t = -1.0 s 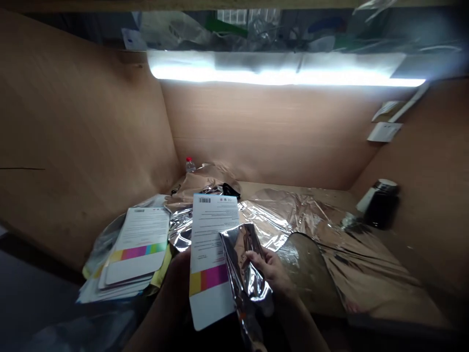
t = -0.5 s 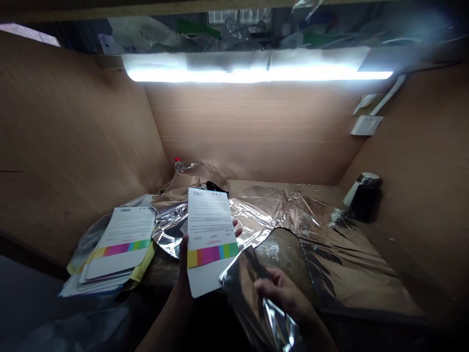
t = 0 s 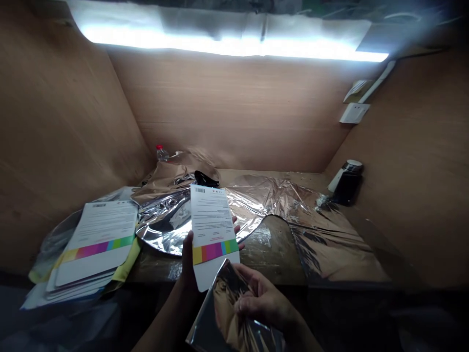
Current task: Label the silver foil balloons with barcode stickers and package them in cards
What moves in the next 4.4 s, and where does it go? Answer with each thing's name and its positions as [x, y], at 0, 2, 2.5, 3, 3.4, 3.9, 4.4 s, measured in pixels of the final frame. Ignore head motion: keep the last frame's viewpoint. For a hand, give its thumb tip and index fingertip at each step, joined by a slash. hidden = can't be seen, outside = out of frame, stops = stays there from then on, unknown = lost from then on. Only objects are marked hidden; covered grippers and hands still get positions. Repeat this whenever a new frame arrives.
white balloon card sleeve with rainbow stripe: [213, 234] [198, 237] [207, 240] [201, 236] [205, 235] [203, 227] [209, 229]
folded silver foil balloon: [231, 318] [258, 295] [266, 300] [251, 300] [238, 300] [219, 272] [218, 260]
left hand: [191, 228]/[222, 213] [190, 244]/[216, 217] [192, 263]/[221, 233] [189, 253]/[217, 223] [190, 240]/[217, 216] [188, 232]/[213, 212] [199, 231]/[222, 215]
right hand: [241, 307]/[227, 276] [248, 276]/[229, 266] [246, 273]/[231, 287] unknown

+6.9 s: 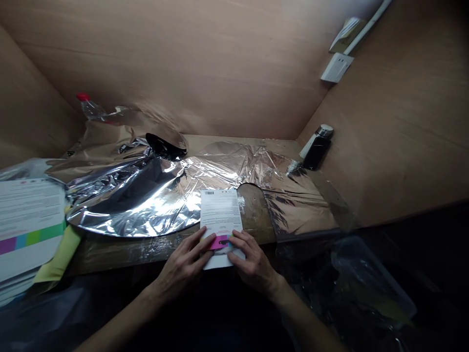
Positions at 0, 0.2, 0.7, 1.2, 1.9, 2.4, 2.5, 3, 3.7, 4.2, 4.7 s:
white balloon card sleeve with rainbow stripe: [221, 224] [223, 223] [225, 223] [226, 220] [229, 217] [231, 219] [231, 218] [231, 218] [242, 290] [242, 302] [251, 307]
left hand: [208, 265]/[217, 252] [212, 262]/[220, 244] [211, 258]/[214, 257] [219, 251]/[218, 253] [216, 241]/[213, 250] [221, 238]/[216, 243] [222, 236]/[216, 242] [224, 244]/[226, 226] [219, 238]/[217, 255] [221, 253]/[223, 255] [225, 264]/[231, 261]
right hand: [235, 259]/[226, 258] [234, 259]/[225, 257] [235, 256]/[233, 254] [240, 248]/[239, 249] [244, 237]/[240, 238] [244, 237]/[245, 243] [242, 235]/[244, 241] [242, 229]/[246, 225] [244, 221]/[246, 237] [231, 240]/[240, 252] [231, 250]/[242, 259]

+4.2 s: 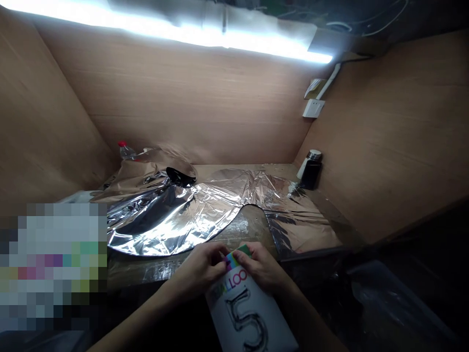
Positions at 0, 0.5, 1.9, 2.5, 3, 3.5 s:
white balloon card sleeve with rainbow stripe: [245, 310] [250, 321] [244, 316] [235, 247] [226, 228] [225, 233]
left hand: [226, 265]/[229, 267] [229, 274]/[235, 272] [231, 277]/[230, 272] [222, 254]/[205, 227] [218, 237]/[215, 224] [220, 241]/[219, 227]
right hand: [235, 252]/[243, 264] [234, 260]/[245, 270] [240, 258]/[251, 270] [256, 248]/[254, 253] [242, 237]/[236, 229] [243, 245]/[237, 236]

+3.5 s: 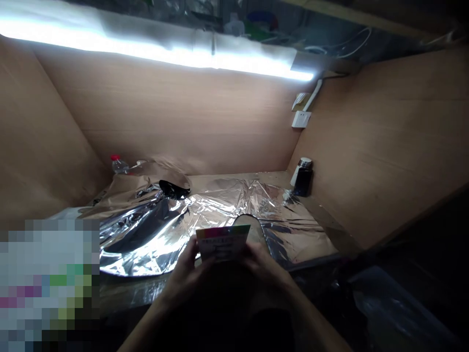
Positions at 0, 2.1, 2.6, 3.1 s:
white balloon card sleeve with rainbow stripe: [222, 245] [199, 264] [271, 178] [271, 178]
right hand: [237, 259]/[231, 250] [230, 262]/[224, 261] unknown

